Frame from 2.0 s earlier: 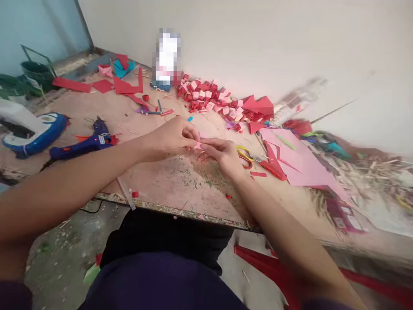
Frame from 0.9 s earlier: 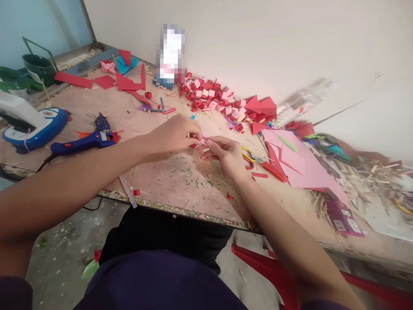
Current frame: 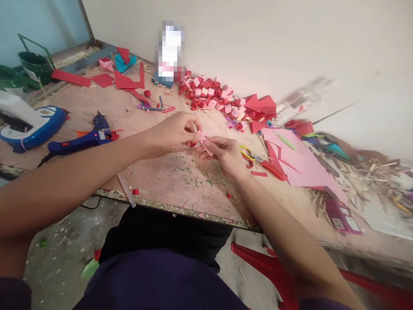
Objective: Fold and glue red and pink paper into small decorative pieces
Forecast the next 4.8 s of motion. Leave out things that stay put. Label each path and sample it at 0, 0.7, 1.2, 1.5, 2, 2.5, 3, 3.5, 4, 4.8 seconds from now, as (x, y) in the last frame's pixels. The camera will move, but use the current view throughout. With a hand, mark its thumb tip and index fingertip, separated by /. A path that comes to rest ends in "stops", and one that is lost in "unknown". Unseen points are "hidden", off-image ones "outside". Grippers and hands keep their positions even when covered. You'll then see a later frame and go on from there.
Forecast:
small folded pink paper strip: (203, 140) (203, 143) (204, 143) (202, 142) (200, 139) (201, 142) (201, 138) (202, 140) (201, 147) (223, 143)
left hand: (205, 138)/(202, 141) (204, 142)/(200, 149) (206, 139)/(195, 149) (203, 137)/(193, 146) (203, 136)/(192, 143) (201, 142)/(201, 145) (204, 142)/(204, 141) (202, 139)/(194, 148) (200, 143)/(192, 150) (213, 133)/(196, 141)
right hand: (202, 141)/(198, 144) (202, 140)/(198, 146) (199, 143)/(196, 148) (201, 142)/(196, 149) (200, 143)/(200, 153) (202, 144)/(198, 146) (200, 144)/(194, 146) (200, 145)/(195, 149) (201, 147)/(198, 156) (227, 137)/(227, 149)

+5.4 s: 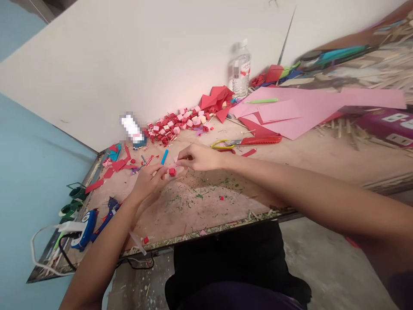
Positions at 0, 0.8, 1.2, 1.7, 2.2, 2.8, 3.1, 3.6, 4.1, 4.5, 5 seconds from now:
small folded pink paper strip: (180, 170) (178, 174) (180, 176) (181, 178) (182, 178) (180, 173) (182, 171) (182, 171) (182, 169) (176, 162) (178, 169)
left hand: (166, 168)/(164, 179) (174, 175)/(173, 164) (175, 176)/(175, 172) (175, 179)/(176, 175) (176, 179)/(178, 175) (174, 179)/(178, 174) (173, 178)/(178, 173) (174, 179)/(180, 174) (173, 178)/(175, 173) (172, 173)/(170, 169) (171, 170)/(171, 168)
right hand: (178, 162)/(186, 169) (187, 172)/(183, 174) (184, 176)/(181, 177) (183, 176)/(184, 177) (182, 179)/(184, 183) (174, 183)/(182, 183) (173, 183)/(177, 182) (173, 184)/(177, 185) (173, 180)/(174, 178) (168, 156)/(177, 163) (175, 172)/(185, 180)

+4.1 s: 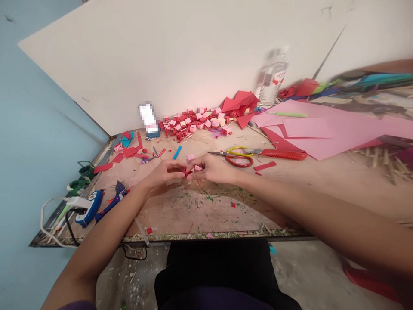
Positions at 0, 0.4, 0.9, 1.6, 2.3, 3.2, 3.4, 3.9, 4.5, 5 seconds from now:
small folded pink paper strip: (197, 168) (194, 161) (193, 168) (184, 170) (186, 172) (185, 167) (185, 168) (187, 168) (187, 168) (187, 173)
small red paper cube: (187, 173) (185, 166) stops
left hand: (187, 176)/(189, 171) (186, 170)/(184, 165) (186, 167)/(185, 165) (188, 169)/(184, 173) (189, 169)/(183, 171) (188, 165)/(187, 166) (187, 165)/(188, 167) (186, 165)/(187, 169) (188, 170)/(187, 168) (189, 174)/(185, 174)
right hand: (187, 178)/(187, 176) (189, 153)/(194, 161) (190, 170)/(198, 180) (188, 171)/(189, 175) (188, 174)/(188, 178) (189, 169)/(183, 173) (191, 167)/(184, 170) (190, 166)/(187, 169) (191, 166)/(188, 167) (190, 171)/(187, 173)

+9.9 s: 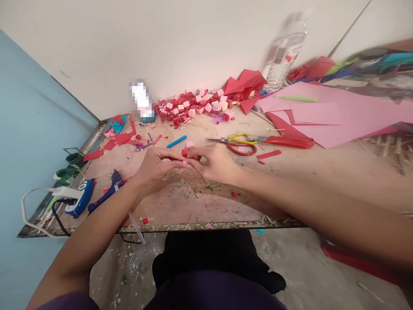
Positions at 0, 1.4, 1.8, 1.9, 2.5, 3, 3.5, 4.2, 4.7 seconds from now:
small folded pink paper strip: (185, 162) (182, 157) (183, 153) (184, 156) stops
left hand: (189, 164)/(186, 162) (186, 155)/(181, 155) (183, 151)/(185, 153) (184, 153)/(185, 153) (186, 155)/(183, 156) (187, 158)/(184, 161) (189, 158)/(186, 152) (185, 156)/(186, 157) (189, 160)/(185, 157)

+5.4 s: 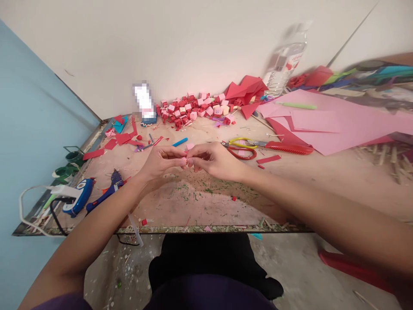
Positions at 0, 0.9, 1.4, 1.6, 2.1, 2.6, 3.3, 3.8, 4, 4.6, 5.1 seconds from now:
small folded pink paper strip: (185, 161) (184, 165) (187, 162) (185, 164) (185, 164) (185, 168) (185, 171) (186, 173) (187, 173) (188, 162) (187, 161)
left hand: (189, 163)/(186, 157) (190, 169)/(183, 166) (191, 167)/(187, 161) (191, 167)/(185, 162) (190, 166)/(183, 163) (190, 170)/(184, 166) (190, 173)/(184, 172) (191, 178)/(183, 174) (191, 178)/(185, 171) (191, 165)/(185, 164) (191, 164)/(188, 164)
right hand: (186, 160)/(188, 167) (189, 164)/(188, 168) (188, 160)/(188, 163) (188, 160)/(187, 164) (189, 162)/(187, 169) (187, 165)/(187, 172) (185, 169)/(187, 174) (184, 172)/(189, 175) (184, 171)/(190, 174) (185, 159)/(194, 165) (187, 158)/(197, 164)

